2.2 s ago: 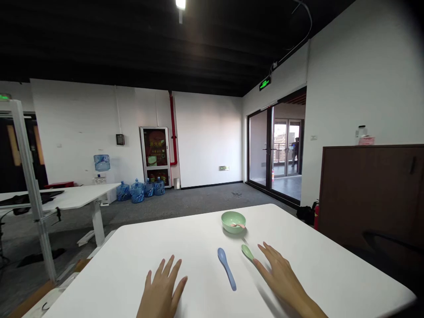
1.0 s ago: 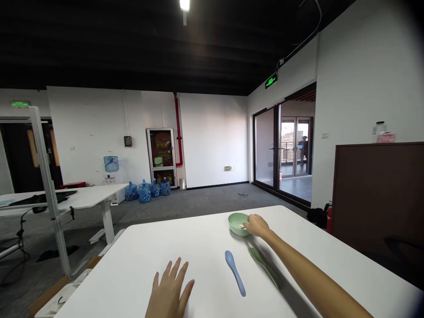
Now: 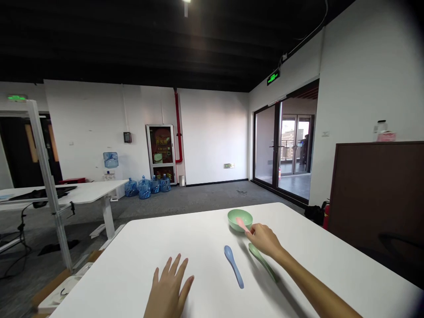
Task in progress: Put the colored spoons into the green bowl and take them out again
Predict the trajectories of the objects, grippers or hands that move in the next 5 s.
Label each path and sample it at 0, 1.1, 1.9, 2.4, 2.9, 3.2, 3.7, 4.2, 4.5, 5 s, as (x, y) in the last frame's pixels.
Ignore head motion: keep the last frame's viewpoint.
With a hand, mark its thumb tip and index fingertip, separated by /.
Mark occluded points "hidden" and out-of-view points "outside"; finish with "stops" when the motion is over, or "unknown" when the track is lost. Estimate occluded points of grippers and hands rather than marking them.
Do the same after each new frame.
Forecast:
pink spoon: (244, 228) (247, 261) (258, 272) stops
blue spoon: (233, 265) (233, 265) (231, 258) (239, 250) (277, 247) (278, 251) (279, 251) (284, 253) (289, 254) (289, 254)
right hand: (249, 232)/(253, 240) (251, 265)/(248, 272) (237, 262)/(235, 261) (244, 254)/(243, 258) (280, 249)/(281, 253) (282, 254)/(284, 258) (282, 254)/(285, 259) (262, 253)/(264, 240) (259, 263)/(258, 248) (260, 262)/(260, 248)

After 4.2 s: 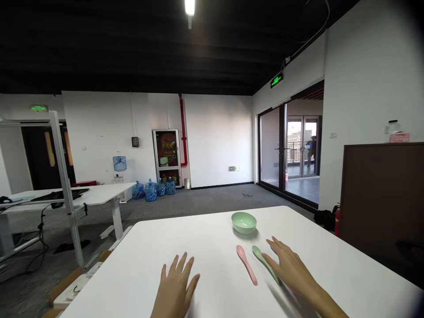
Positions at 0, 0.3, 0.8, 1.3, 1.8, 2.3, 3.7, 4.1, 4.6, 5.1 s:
pink spoon: (246, 264) (246, 264) (246, 264) (246, 264) (246, 264) (249, 259) (245, 224) (249, 226) stops
left hand: (194, 275)/(194, 259) (192, 278)/(192, 262) (191, 280)/(191, 263) (190, 280)/(190, 263) (191, 279)/(191, 262) (189, 278)/(190, 261) (186, 277)/(187, 260) (191, 275)/(193, 258) (194, 272)/(195, 255) (195, 272)/(196, 256)
right hand: (265, 254)/(267, 242) (262, 264)/(262, 250) (263, 264)/(263, 250) (265, 262)/(263, 250) (261, 255)/(260, 251) (254, 268)/(251, 270) (244, 221)/(250, 221) (255, 227)/(258, 226) (267, 259)/(268, 248) (266, 258)/(266, 249)

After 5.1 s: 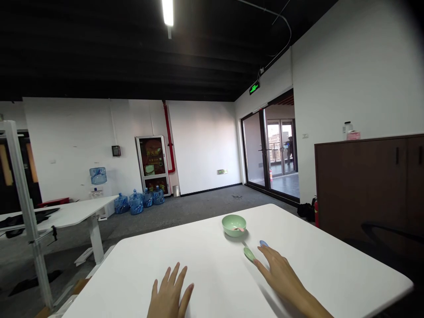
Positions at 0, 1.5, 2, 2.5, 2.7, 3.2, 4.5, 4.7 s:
pink spoon: (239, 229) (244, 226) (251, 239) (259, 256) stops
green spoon: (251, 256) (251, 256) (251, 256) (251, 256) (251, 256) (251, 256) (234, 264) (235, 264)
right hand: (256, 259)/(256, 249) (252, 231)/(255, 240) unknown

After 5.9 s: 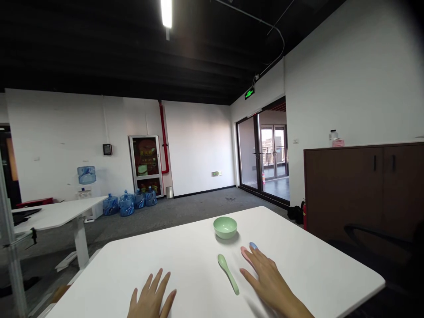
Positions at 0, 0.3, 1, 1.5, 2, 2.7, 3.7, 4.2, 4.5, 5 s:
pink spoon: (245, 253) (245, 253) (245, 253) (244, 258) (238, 241) (224, 228) (229, 232) (229, 232) (229, 232) (225, 227)
right hand: (242, 270)/(243, 251) (242, 270)/(242, 252) (252, 258)/(255, 265) (258, 264)/(255, 272) (249, 246)/(250, 255) (225, 227)/(231, 227) (231, 247)/(232, 236) (236, 268)/(238, 254) (235, 256)/(236, 247) (225, 227)/(229, 227)

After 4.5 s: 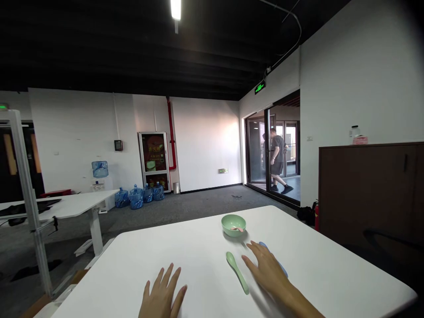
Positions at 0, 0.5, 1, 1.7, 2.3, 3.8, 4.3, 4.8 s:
pink spoon: (238, 230) (233, 225) (246, 230) (267, 238) (275, 249) (280, 254) stops
blue spoon: (274, 259) (274, 259) (274, 259) (274, 259) (274, 259) (252, 256) (251, 256) (255, 262)
right hand: (245, 255)/(245, 245) (234, 225)/(238, 224) unknown

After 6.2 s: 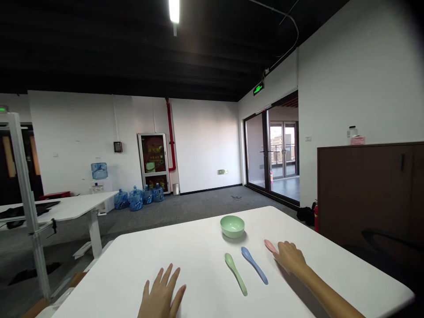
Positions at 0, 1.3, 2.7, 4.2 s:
pink spoon: (273, 249) hidden (237, 229) (229, 235)

